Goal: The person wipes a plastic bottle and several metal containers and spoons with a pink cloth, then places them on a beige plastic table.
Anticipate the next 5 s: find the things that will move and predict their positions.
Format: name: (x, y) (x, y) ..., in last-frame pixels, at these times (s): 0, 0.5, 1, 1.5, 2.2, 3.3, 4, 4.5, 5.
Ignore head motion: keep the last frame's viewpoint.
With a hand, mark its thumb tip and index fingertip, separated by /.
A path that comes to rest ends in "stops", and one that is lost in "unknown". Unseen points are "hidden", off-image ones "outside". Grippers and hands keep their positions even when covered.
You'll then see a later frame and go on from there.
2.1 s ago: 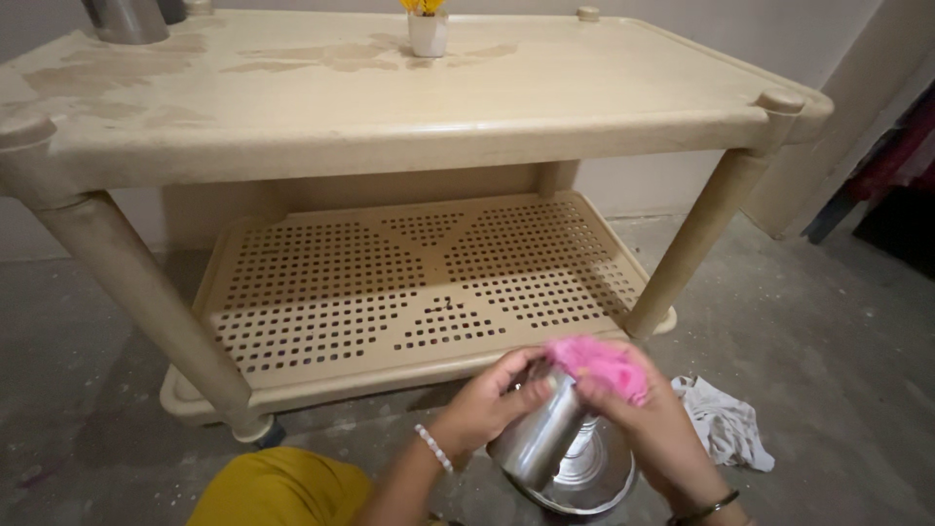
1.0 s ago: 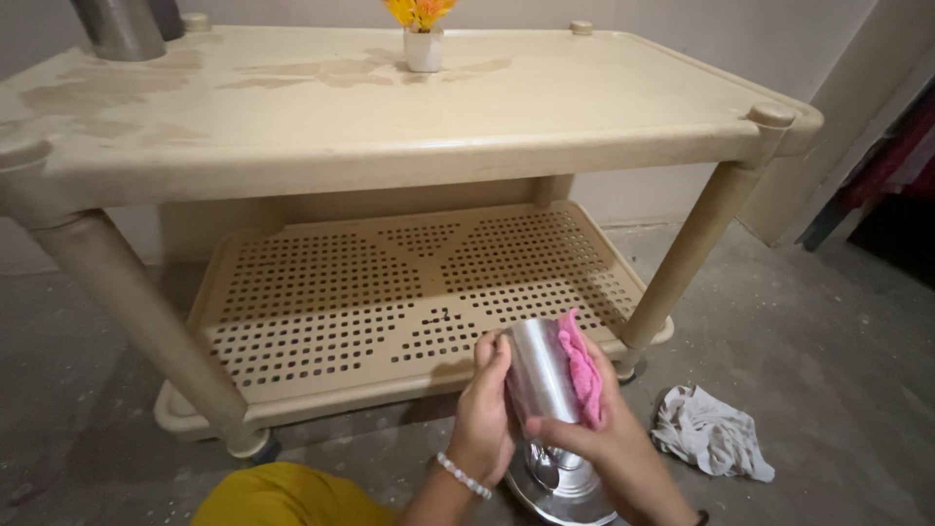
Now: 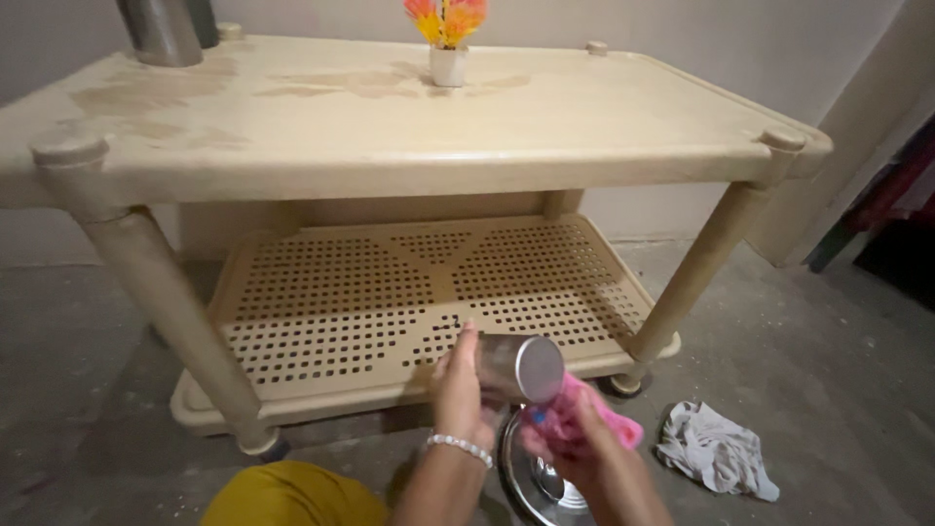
pink cloth: (577, 418) (540, 398) (550, 349) (342, 123) (145, 3) outside (557, 290) (603, 420) (579, 430)
steel tumbler: (519, 368) (502, 369) (486, 310) (299, 128) (124, 37) (144, 37) stops
left hand: (467, 324)/(481, 339) (453, 334)/(469, 346) (414, 284)/(457, 289) (146, 122)/(217, 134) (98, 65)/(63, 32) (48, 11)/outside (493, 292)/(497, 248) (578, 448)/(577, 399) (580, 475)/(562, 406)
right hand: (569, 389)/(550, 362) (515, 421)/(529, 357) (518, 355)/(537, 285) (262, 167)/(286, 70) (103, 36)/(121, 19) outside (530, 284)/(523, 262) (591, 434)/(591, 405) (574, 444)/(578, 409)

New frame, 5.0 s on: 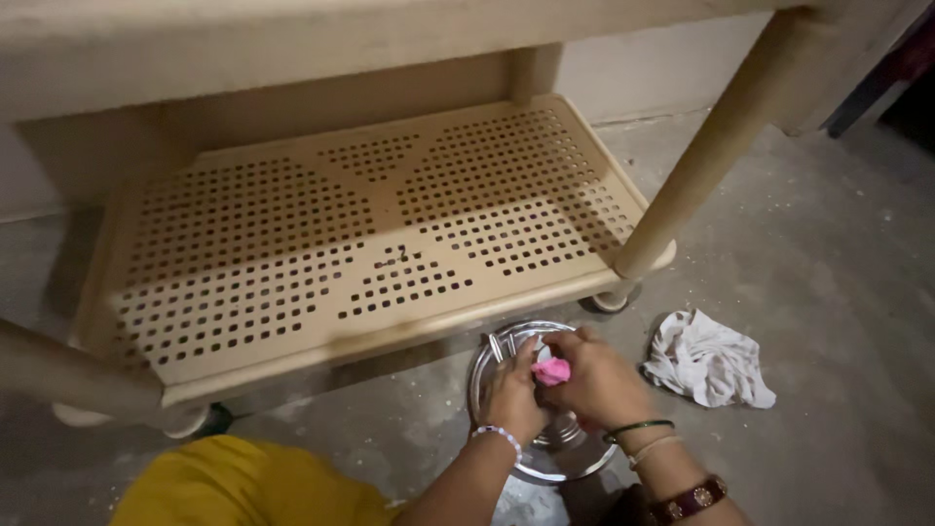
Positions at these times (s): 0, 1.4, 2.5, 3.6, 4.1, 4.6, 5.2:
pink cloth: (551, 371) (653, 363) (525, 383) (622, 346) (664, 343) (639, 335) (642, 342)
steel tumbler with bands: (541, 365) (577, 332) (510, 399) (598, 390) (602, 372) (601, 378) (612, 395)
left hand: (556, 413)/(534, 335) (529, 330)/(535, 326) (489, 333)/(493, 320) (588, 326)/(590, 314) (560, 298)/(583, 306) (576, 321)/(580, 335) (590, 335)/(567, 365)
right hand: (544, 390)/(550, 343) (631, 344)/(629, 303) (501, 483)/(523, 398) (569, 437)/(616, 298) (621, 422)/(625, 322) (583, 434)/(609, 311) (663, 365)/(594, 350)

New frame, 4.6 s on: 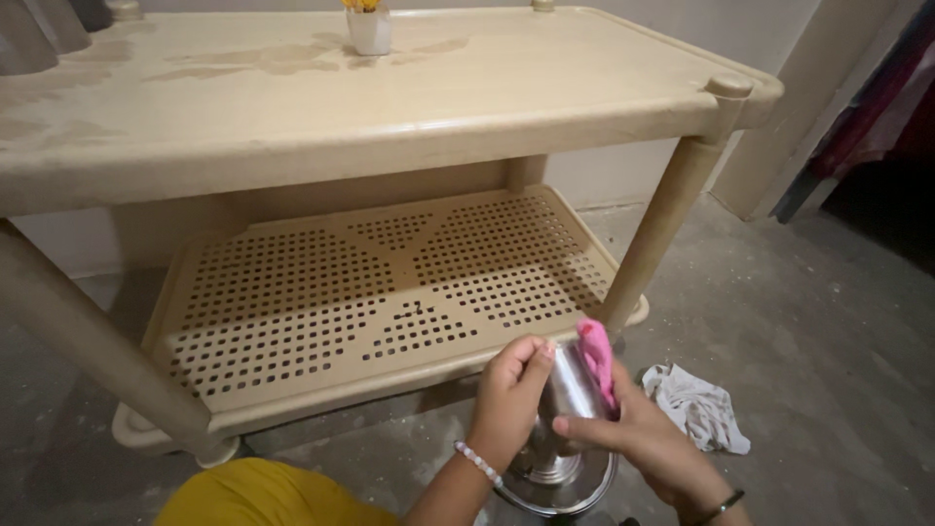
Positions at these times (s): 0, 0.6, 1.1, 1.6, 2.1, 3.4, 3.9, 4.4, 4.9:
pink cloth: (596, 359) (599, 366) (602, 372) (584, 362) (599, 375) hidden hidden (574, 381) hidden
steel tumbler with bands: (571, 392) (575, 395) (541, 384) (530, 374) (561, 410) (536, 405) (528, 379) (534, 370) (533, 409)
left hand: (551, 349)/(556, 362) (554, 345)/(542, 369) (491, 344)/(512, 356) (475, 350)/(501, 354) (549, 343)/(547, 380) (506, 357)/(527, 381) (498, 321)/(518, 368) (496, 326)/(512, 333) (519, 353)/(526, 379)
right hand: (558, 426)/(577, 347) (611, 377)/(566, 373) (600, 386)/(585, 355) (618, 378)/(588, 342) (613, 373)/(576, 354) (554, 469)/(520, 413) (556, 441)/(540, 404) (541, 419)/(545, 378) (508, 452)/(497, 408)

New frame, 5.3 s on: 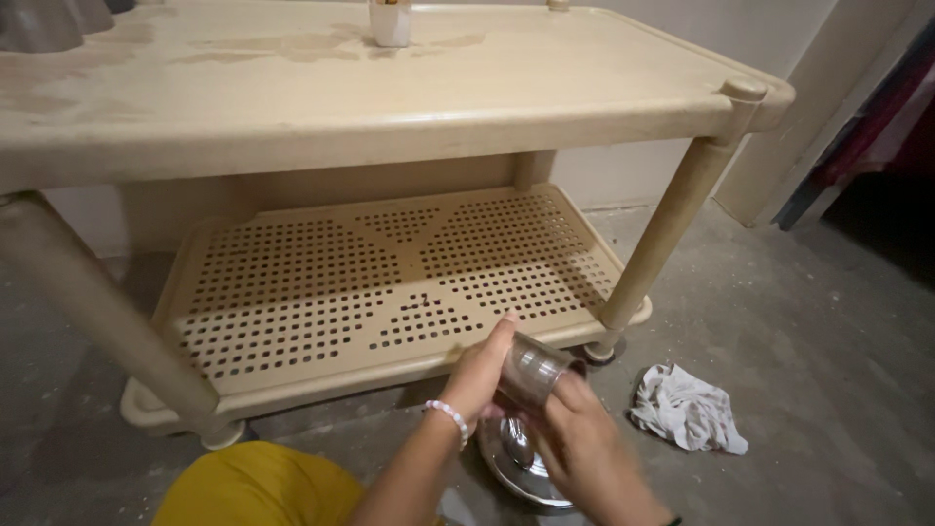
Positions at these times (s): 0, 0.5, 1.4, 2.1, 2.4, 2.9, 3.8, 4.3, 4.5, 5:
pink cloth: hidden hidden (580, 392) hidden hidden hidden hidden (597, 386) (596, 368) (606, 354)
steel tumbler with bands: (532, 371) (535, 373) (536, 356) (538, 406) (533, 393) (534, 401) (515, 393) (510, 365) (517, 351) (562, 366)
left hand: (510, 315)/(529, 354) (525, 325)/(527, 329) (511, 315)/(526, 328) (527, 354)/(528, 353) (513, 334)/(523, 346) (514, 334)/(528, 352) (500, 333)/(498, 357) (482, 323)/(477, 336) (463, 328)/(504, 347) (550, 359)/(527, 353)
right hand: (530, 423)/(528, 393) (532, 453)/(531, 420) (538, 393)/(553, 391) (518, 455)/(507, 402) (529, 463)/(511, 413) (512, 448)/(512, 406) (510, 451)/(506, 415) (576, 401)/(583, 383) (611, 384)/(605, 355) (567, 377)/(591, 328)

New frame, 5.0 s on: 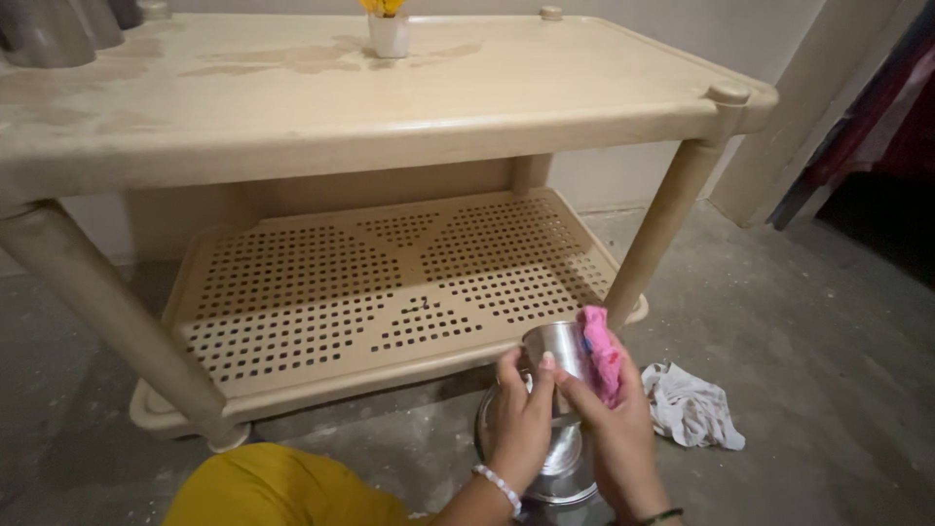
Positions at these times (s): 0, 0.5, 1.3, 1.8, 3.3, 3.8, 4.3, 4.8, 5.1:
pink cloth: (600, 352) (588, 350) (550, 370) (587, 377) outside outside outside outside (312, 106)
steel tumbler with bands: (558, 365) (560, 368) (542, 408) (526, 351) (188, 80) (53, 48) (42, 37) (25, 55) (25, 55)
left hand: (546, 359)/(524, 353) (529, 308)/(539, 319) (541, 348)/(529, 368) (538, 343)/(512, 373) outside outside outside outside (228, 122)/(212, 104)
right hand: (563, 375)/(586, 327) (530, 408)/(576, 321) (529, 448)/(558, 347) (569, 377)/(541, 366) (51, 87)/outside outside outside outside (302, 133)/(284, 101)

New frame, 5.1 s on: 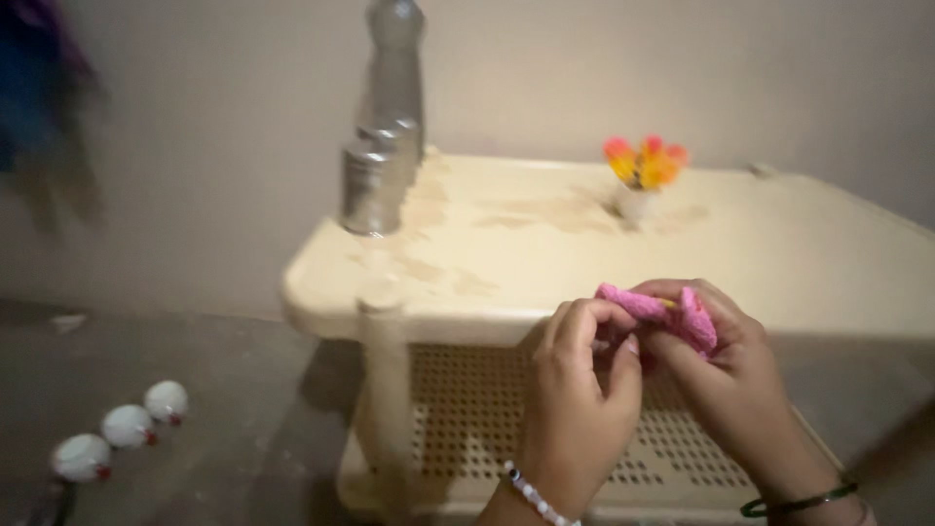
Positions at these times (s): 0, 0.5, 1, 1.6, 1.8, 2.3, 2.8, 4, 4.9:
pink cloth: (665, 313) outside outside outside outside outside outside outside outside
left hand: (632, 340)/(621, 323) outside outside outside outside outside (714, 513)/outside (755, 493)/outside outside
right hand: (649, 333)/(634, 301) outside outside outside outside outside outside outside outside

